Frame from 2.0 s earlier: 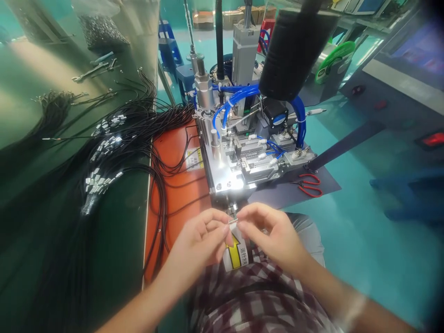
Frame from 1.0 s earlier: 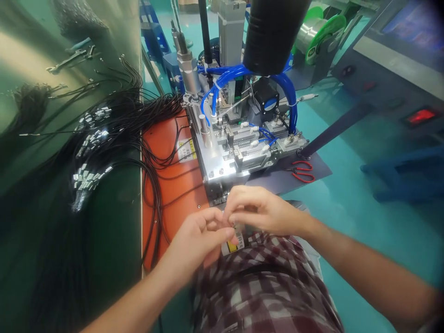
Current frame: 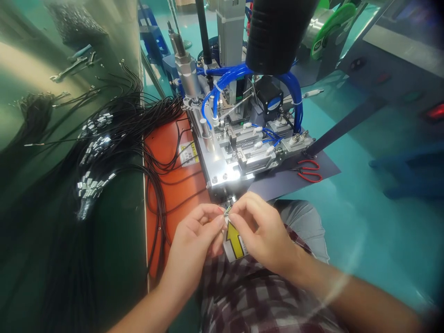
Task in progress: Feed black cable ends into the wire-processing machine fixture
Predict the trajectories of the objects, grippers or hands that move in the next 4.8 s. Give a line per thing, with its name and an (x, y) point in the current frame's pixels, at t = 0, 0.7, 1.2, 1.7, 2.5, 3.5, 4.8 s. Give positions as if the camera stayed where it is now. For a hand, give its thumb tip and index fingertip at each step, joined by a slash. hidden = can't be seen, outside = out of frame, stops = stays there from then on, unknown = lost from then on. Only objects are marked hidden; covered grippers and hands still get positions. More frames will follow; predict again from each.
black cable with stripped end: (226, 217) (230, 219) (229, 222) (226, 225) (231, 221) (226, 219) (231, 200)
left hand: (228, 216)/(224, 218) (232, 218)/(230, 219) (230, 221)/(229, 222) (226, 216)/(224, 227) (232, 222)/(230, 231) (224, 214)/(224, 226) (216, 210)/(228, 201)
right hand: (235, 214)/(234, 222) (235, 215)/(233, 218) (228, 225)/(234, 230) (229, 231)/(231, 235) (236, 216)/(236, 223) (230, 218)/(231, 224) (236, 193)/(243, 202)

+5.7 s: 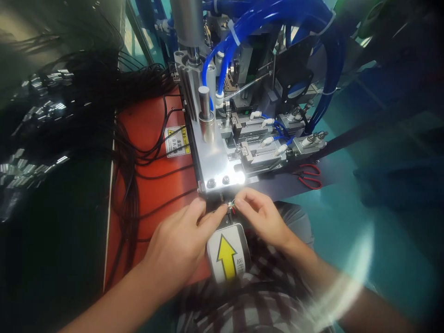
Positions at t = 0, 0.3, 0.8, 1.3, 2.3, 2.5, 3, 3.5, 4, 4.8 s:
right hand: (235, 200)/(241, 212) (235, 200)/(241, 212) (236, 201)/(243, 214) (236, 203)/(240, 212) (235, 202)/(241, 212) (237, 203)/(240, 211) (233, 198)/(240, 210) (236, 200)/(235, 205) (232, 198)/(242, 212) (241, 209)/(241, 215)

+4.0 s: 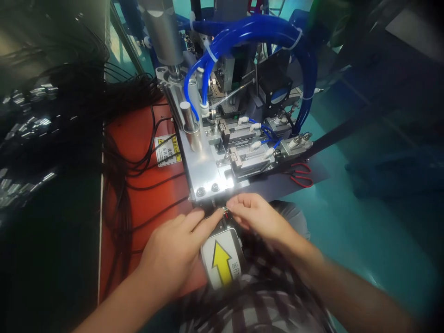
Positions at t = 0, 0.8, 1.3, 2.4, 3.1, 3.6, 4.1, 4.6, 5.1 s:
black cable with stripped end: (224, 211) (224, 212) (226, 211) (224, 213) (189, 231) (188, 231) (187, 230) stops
left hand: (197, 231)/(219, 212) (200, 230)/(219, 214) (198, 229)/(218, 214) (197, 227)/(217, 214) (174, 240)/(184, 236) (150, 254)/(179, 238) (152, 247)/(177, 233) stops
right hand: (225, 204)/(236, 217) (234, 215)/(235, 221) (233, 204)/(234, 218) (228, 204)/(233, 216) (230, 205)/(234, 219) (231, 206)/(236, 217) (229, 205)/(234, 216) (259, 213)/(256, 226) (271, 245)/(270, 256)

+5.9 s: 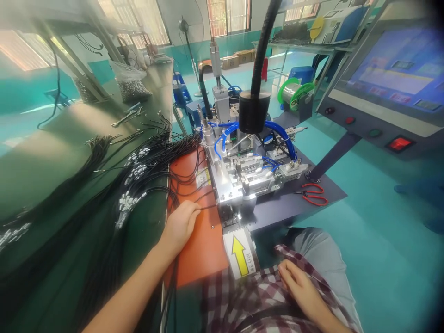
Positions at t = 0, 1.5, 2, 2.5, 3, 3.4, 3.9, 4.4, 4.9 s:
black cable with stripped end: (205, 208) (194, 214) stops
black cable with stripped end: hidden (205, 283) (236, 260) (243, 235) (236, 231) (238, 235) (233, 232) stops
left hand: (197, 209)/(202, 211) (168, 245)/(175, 251) (232, 269)/(242, 267) (241, 238)/(244, 241) (236, 234)/(233, 234) (237, 236)/(239, 240) (235, 232)/(233, 247) (235, 231)/(231, 246) (235, 230)/(232, 243)
right hand: (277, 265)/(285, 282) outside (252, 272)/(243, 260) (245, 240)/(246, 241) (248, 228)/(245, 233) (244, 232)/(242, 236) (245, 231)/(235, 227) (245, 235)/(234, 230) (247, 234)/(239, 233)

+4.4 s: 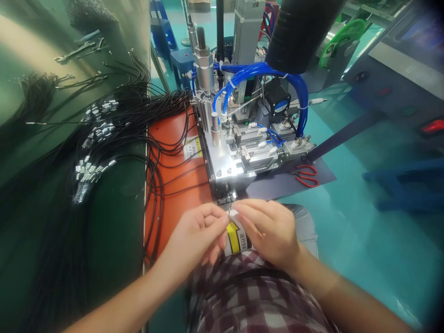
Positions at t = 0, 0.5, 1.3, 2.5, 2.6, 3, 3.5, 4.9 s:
left hand: (232, 214)/(226, 230) (232, 213)/(226, 226) (232, 218)/(229, 217) (230, 214)/(227, 224) (231, 216)/(227, 223) (234, 220)/(228, 221) (229, 215)/(224, 227) (233, 222)/(224, 229)
right hand: (243, 218)/(231, 212) (245, 217)/(236, 216) (236, 211)/(239, 225) (246, 206)/(240, 208) (241, 211)/(240, 214) (233, 213)/(237, 224) (231, 220)/(236, 235) (235, 210)/(235, 219)

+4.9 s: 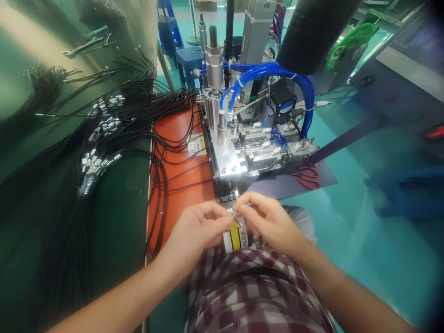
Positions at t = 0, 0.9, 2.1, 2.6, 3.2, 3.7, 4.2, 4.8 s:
right hand: (238, 207)/(238, 216) (234, 208)/(239, 219) (236, 214)/(240, 225) (233, 213)/(235, 219) (240, 208)/(242, 220) (234, 216)/(237, 220) (237, 217)/(240, 222) (236, 217)/(240, 224)

